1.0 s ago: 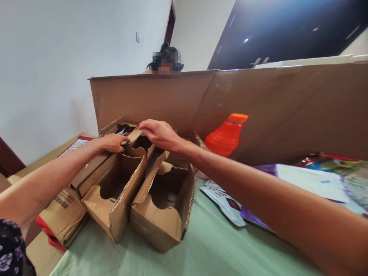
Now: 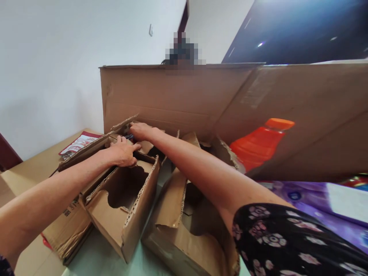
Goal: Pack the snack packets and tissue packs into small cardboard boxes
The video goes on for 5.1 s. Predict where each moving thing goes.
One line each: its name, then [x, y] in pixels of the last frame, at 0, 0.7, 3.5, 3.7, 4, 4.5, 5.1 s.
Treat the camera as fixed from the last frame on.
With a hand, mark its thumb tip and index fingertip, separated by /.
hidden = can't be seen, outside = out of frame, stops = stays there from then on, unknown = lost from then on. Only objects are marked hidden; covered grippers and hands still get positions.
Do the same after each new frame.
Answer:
small cardboard box with tape: [190, 230] [190, 230] [212, 247] [236, 251] outside outside hidden
left hand: [135, 162]/[140, 148] [126, 145]/[122, 138] [222, 253]/[212, 218] [247, 262]/[233, 216] unknown
right hand: [132, 140]/[128, 136] [133, 131]/[131, 131] unknown

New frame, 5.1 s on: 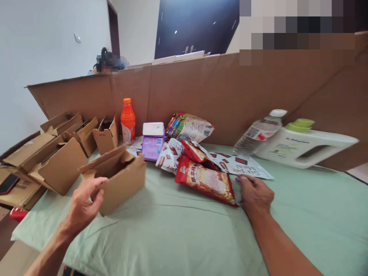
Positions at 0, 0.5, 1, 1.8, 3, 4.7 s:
red snack packet: [206, 181] [206, 181] [206, 181] [192, 166] [234, 236] hidden
small cardboard box with tape: [116, 180] [133, 195] [129, 196] [151, 189] [154, 194] [156, 219]
left hand: [100, 188]/[107, 180] [99, 211]/[104, 199] [113, 212]/[108, 198] [123, 198]/[123, 190] [114, 189]/[115, 176] [118, 217]/[121, 222]

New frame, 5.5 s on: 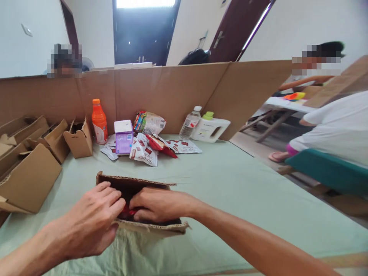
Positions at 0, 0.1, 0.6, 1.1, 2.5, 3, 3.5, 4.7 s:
red snack packet: [129, 211] [134, 208] [148, 209] stops
small cardboard box with tape: [141, 203] [142, 203] [143, 206] [144, 208] hidden [143, 211] [149, 213] [147, 215]
white Super Meal pouch: [143, 150] [143, 150] [140, 147] [207, 132] [139, 200] stops
white Super Meal pouch: [184, 146] [184, 146] [184, 146] hidden [185, 141] [222, 158] [147, 189] [124, 193]
left hand: [115, 224]/[122, 217] [115, 225]/[121, 220] [111, 218]/[120, 224] [114, 215]/[119, 221] unknown
right hand: [137, 218]/[134, 219] [151, 211]/[143, 215] [145, 162]/[142, 149] [191, 158]/[181, 155] [178, 150]/[181, 146] [234, 163]/[233, 171] [170, 196]/[157, 196] [146, 197]/[134, 199]

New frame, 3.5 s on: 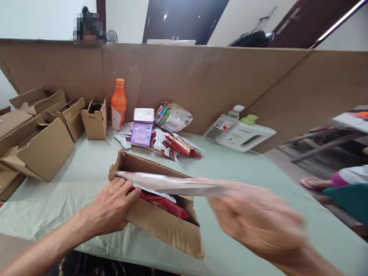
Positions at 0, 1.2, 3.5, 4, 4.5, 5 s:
small cardboard box with tape: [158, 205] [156, 207] [165, 210] [162, 204] [160, 200] [164, 202]
white Super Meal pouch: [178, 185] [136, 180] [232, 209] [144, 183] stops
left hand: [122, 212]/[138, 195] [119, 220]/[138, 201] [135, 222]/[144, 209] [130, 224]/[139, 209] [127, 223]/[140, 205] [116, 221]/[131, 219]
right hand: [195, 196]/[180, 193] [157, 189]/[142, 188] [216, 192]/[202, 183] [165, 184]/[153, 182] [155, 187]/[147, 192] [164, 187]/[146, 186]

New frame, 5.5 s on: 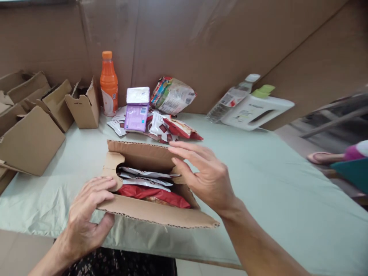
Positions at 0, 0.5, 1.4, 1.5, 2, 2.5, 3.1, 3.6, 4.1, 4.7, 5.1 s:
small cardboard box with tape: [154, 188] [149, 181] [139, 176] [140, 173] hidden [259, 213] [315, 162] [314, 154] [314, 139] stops
small cardboard box with barcode: [83, 105] [83, 105] [83, 105] [83, 105] [83, 105] [83, 105] [83, 105] [83, 105] [83, 105] [82, 109] [84, 174]
left hand: [108, 206]/[117, 199] [112, 190]/[115, 183] [114, 181]/[121, 171] [113, 178]/[121, 170] [106, 178]/[117, 172] [195, 170]/[205, 168] [176, 186]/[187, 181] [180, 192]/[187, 189] [164, 172]/[170, 167] [84, 101]/[79, 99] [53, 201]/[57, 209]
right hand: [178, 158]/[168, 156] [176, 156]/[169, 156] [171, 212]/[163, 177] [169, 210]/[159, 174] [168, 213]/[156, 183] [264, 236]/[261, 214] [348, 172]/[353, 164] unknown

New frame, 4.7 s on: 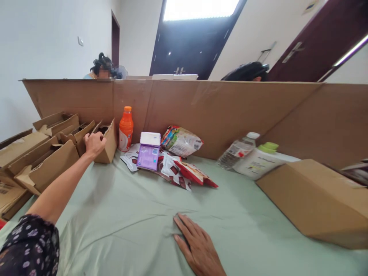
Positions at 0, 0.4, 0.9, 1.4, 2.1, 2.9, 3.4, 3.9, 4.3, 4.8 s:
small cardboard box with barcode: [105, 142] [104, 206] [110, 210] [144, 208] [145, 209] [151, 228] [157, 232] [158, 234] [158, 228] [158, 224]
red snack packet: [194, 173] [194, 173] [194, 173] [194, 173] [221, 178] [158, 191] [154, 201] [156, 206] [140, 216] [159, 230]
left hand: [109, 137]/[105, 135] [77, 229]/[80, 238] [86, 239]/[72, 206] [108, 227]/[111, 215] [107, 227]/[112, 211] [116, 222]/[129, 220] [116, 220]/[129, 218] [118, 219]/[130, 216] [119, 227]/[131, 223] [139, 235]/[138, 241]
right hand: [178, 235]/[172, 219] [178, 227]/[173, 217] [158, 212]/[142, 208] [196, 214]/[189, 209] [228, 179]/[229, 185] [165, 194]/[162, 192] [162, 197]/[159, 205] [176, 201]/[169, 212] [149, 216]/[151, 226] [163, 222]/[151, 222]

